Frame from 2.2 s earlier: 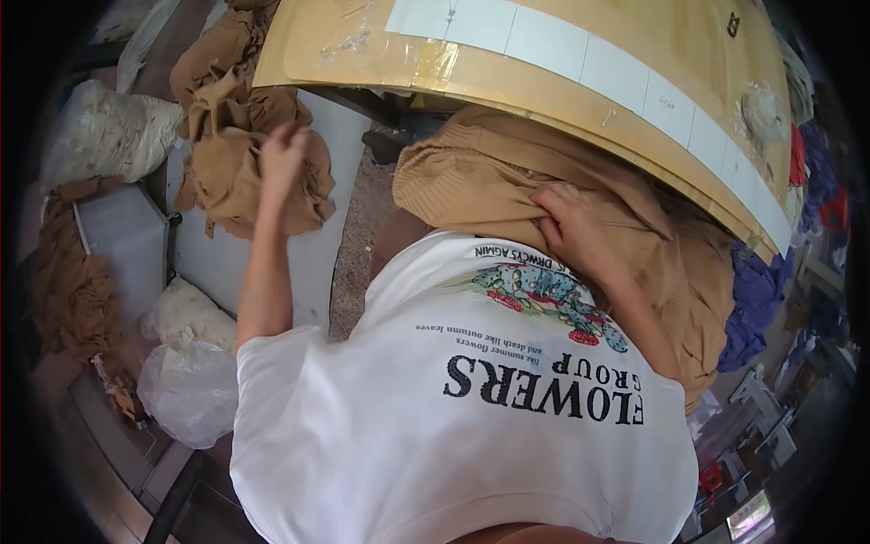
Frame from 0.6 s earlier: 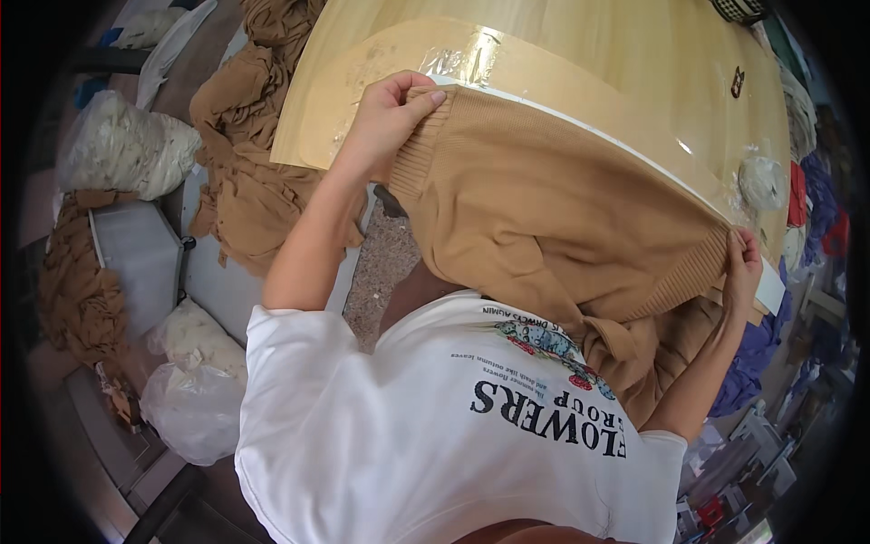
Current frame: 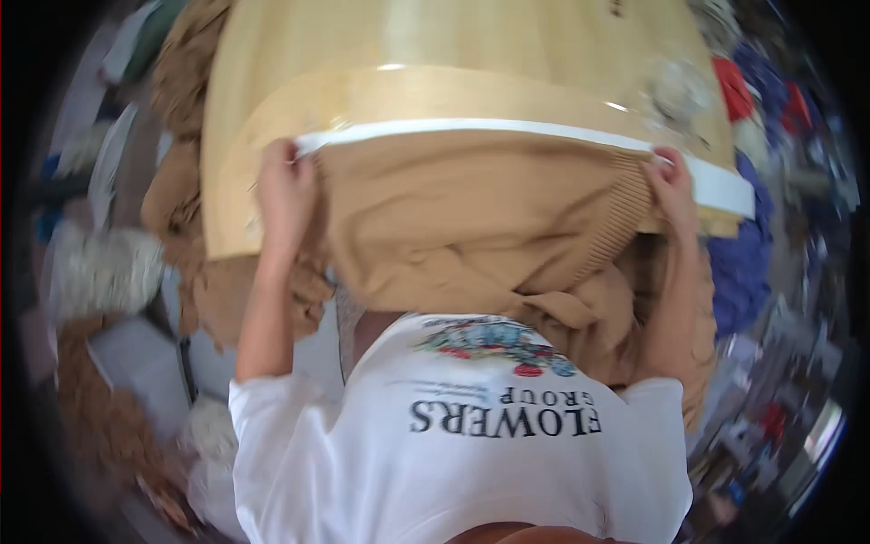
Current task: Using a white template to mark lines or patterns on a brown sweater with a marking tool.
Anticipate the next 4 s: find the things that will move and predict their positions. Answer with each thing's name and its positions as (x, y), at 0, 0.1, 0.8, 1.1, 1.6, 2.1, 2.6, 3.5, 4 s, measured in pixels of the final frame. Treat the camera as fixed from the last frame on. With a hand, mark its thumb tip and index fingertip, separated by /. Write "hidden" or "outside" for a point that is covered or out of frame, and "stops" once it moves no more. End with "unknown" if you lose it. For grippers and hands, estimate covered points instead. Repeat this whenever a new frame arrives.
brown knit sweater: (469, 218) (487, 214) (485, 194) (487, 190) (487, 192) (488, 191) (468, 194) (432, 194) (434, 202)
thin marking tool: hidden hidden hidden (687, 96) (708, 91) (689, 174) (649, 163) (484, 135) (398, 136)
left hand: (307, 151)/(302, 142) (355, 141)/(354, 119) (639, 210)/(649, 177) (638, 216)/(645, 181) (644, 223)/(649, 181) (644, 221)/(652, 180) (637, 216)/(646, 175) (651, 215)/(659, 176) (661, 211)/(665, 175)
right hand: (645, 167)/(652, 156) (636, 170)/(648, 157) (658, 171)/(671, 167) (689, 107)/(704, 92) (714, 85)/(710, 90) (704, 172)/(705, 170) (659, 166)/(662, 165) (481, 136)/(491, 131) (389, 137)/(396, 128)

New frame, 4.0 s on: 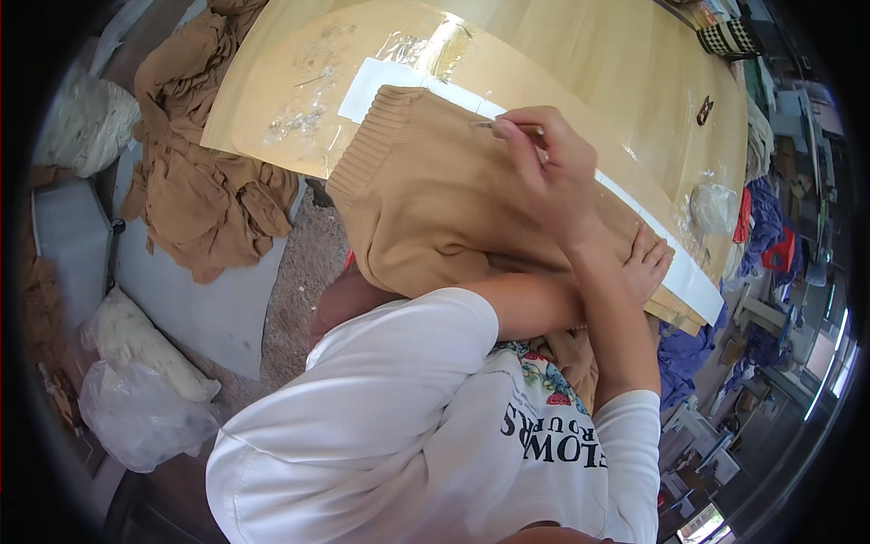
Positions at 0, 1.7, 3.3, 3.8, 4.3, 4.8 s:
brown knit sweater: (449, 190) (795, 272) hidden (623, 95) (640, 77) (570, 62)
left hand: (650, 289)/(666, 261) (576, 535)/(626, 485) unknown

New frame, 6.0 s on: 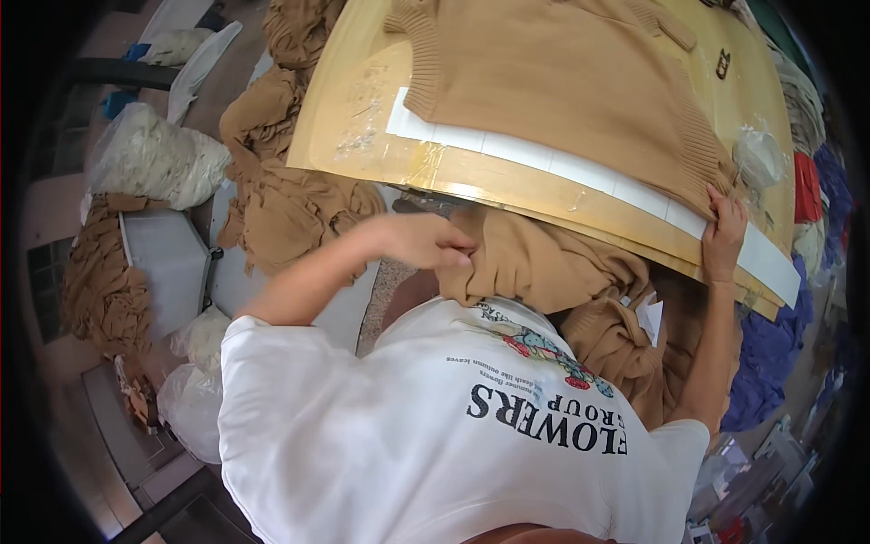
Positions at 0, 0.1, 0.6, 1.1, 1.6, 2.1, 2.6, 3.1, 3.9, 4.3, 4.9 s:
brown knit sweater: (557, 82) (557, 76) (551, 79) (548, 88) (566, 90) (602, 108) (598, 105) (586, 100) (580, 103) (568, 105) (558, 96)
thin marking tool: hidden hidden hidden hidden hidden (763, 216) (787, 172) (772, 154) (732, 226) (696, 199) (621, 148)
left hand: (463, 259)/(461, 251) (417, 167)/(419, 175) (427, 107)/(416, 109) (423, 103)/(409, 106) (630, 170)/(642, 159) (690, 225)/(705, 225) (694, 246)/(704, 236) (692, 283)/(712, 249) (693, 285)/(712, 251) (685, 215)/(715, 223) (704, 291)/(722, 256)
right hand: (720, 217)/(712, 188) (723, 218)/(714, 192) (705, 200)/(714, 200) (717, 202)/(723, 200) (708, 203)/(718, 197) (778, 234)/(783, 215) (795, 182)/(793, 176) (783, 148)/(780, 155) (742, 228)/(744, 231) (701, 196)/(705, 198) (612, 143)/(619, 145)

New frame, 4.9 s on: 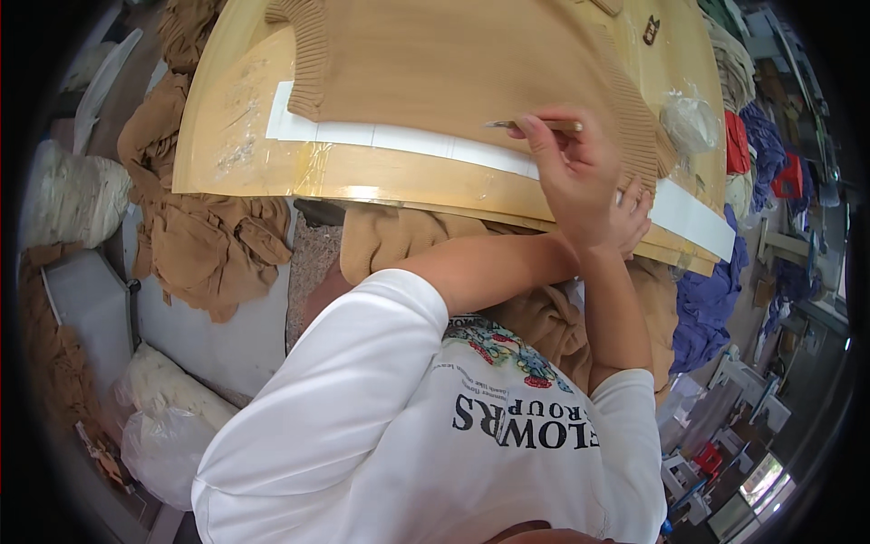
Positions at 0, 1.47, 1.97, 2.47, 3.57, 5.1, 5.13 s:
brown knit sweater: (455, 68) (501, 81) (456, 75) (118, 233) (197, 256) stops
brown knit sweater: (435, 238) (435, 238) (435, 238) (422, 286) (355, 357) (418, 248) (429, 235)
thin marking tool: (533, 125) (733, 135) hidden hidden hidden hidden hidden
left hand: (632, 255)/(649, 219) (516, 58)/(510, 21) outside (117, 303)/(115, 302) (250, 324)/(238, 303) (223, 185)/(234, 165) (253, 180)/(263, 165)
right hand: (523, 121)/(531, 122) (750, 134)/(756, 139) (572, 95)/(572, 94) (416, 343)/(406, 337) (413, 344)/(393, 321) (710, 259)/(702, 241) (729, 244)/(719, 223)

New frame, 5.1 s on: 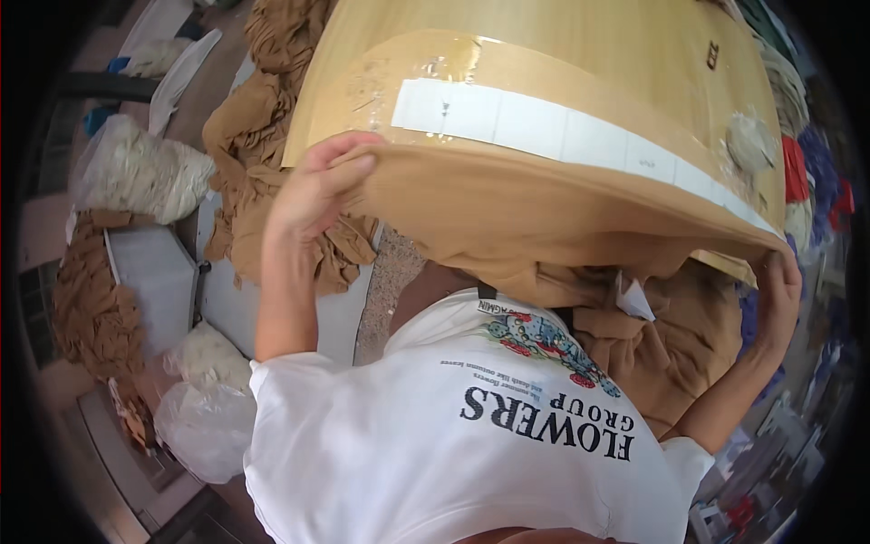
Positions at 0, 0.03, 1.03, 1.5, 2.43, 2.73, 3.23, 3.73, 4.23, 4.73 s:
brown knit sweater: (544, 218) (551, 213) (571, 195) (572, 192) (567, 191) (562, 190) (557, 191) (544, 189) (529, 188) (512, 189)
thin marking tool: hidden hidden (749, 146) (749, 146) (750, 138) (761, 136) (726, 203) (700, 186) (645, 156) (586, 122)
left hand: (361, 150)/(369, 138) (389, 152)/(395, 143) (424, 87)/(419, 76) (694, 231)/(707, 209) (698, 249)/(709, 212) (700, 248)/(712, 213) (699, 247)/(712, 212) (695, 244)/(709, 211) (702, 248)/(717, 215) (708, 244)/(715, 211)
right hand: (770, 256)/(763, 240) (785, 243)/(776, 225) (703, 199)/(703, 205) (707, 200)/(707, 206) (754, 136)/(754, 136) (788, 136)/(776, 139) (743, 209)/(745, 208) (709, 187)/(712, 184) (647, 158)/(653, 154) (578, 116)/(587, 115)

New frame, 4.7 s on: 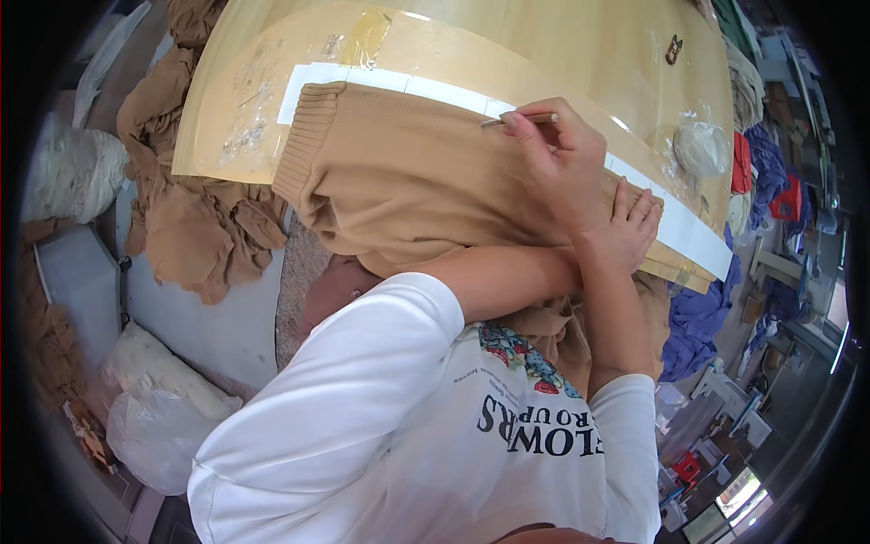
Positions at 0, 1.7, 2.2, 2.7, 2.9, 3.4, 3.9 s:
brown knit sweater: (428, 177) (609, 37) (459, 45) (482, 73) (499, 80) (517, 95) (515, 79)
thin marking tool: (519, 120) hidden outside outside outside outside outside
left hand: (642, 252)/(654, 219) (383, 286)/(398, 267) (468, 196)/(485, 144) (444, 203)/(424, 149) (444, 278)/(440, 259) (502, 157)/(536, 101) (484, 217)/(476, 208)

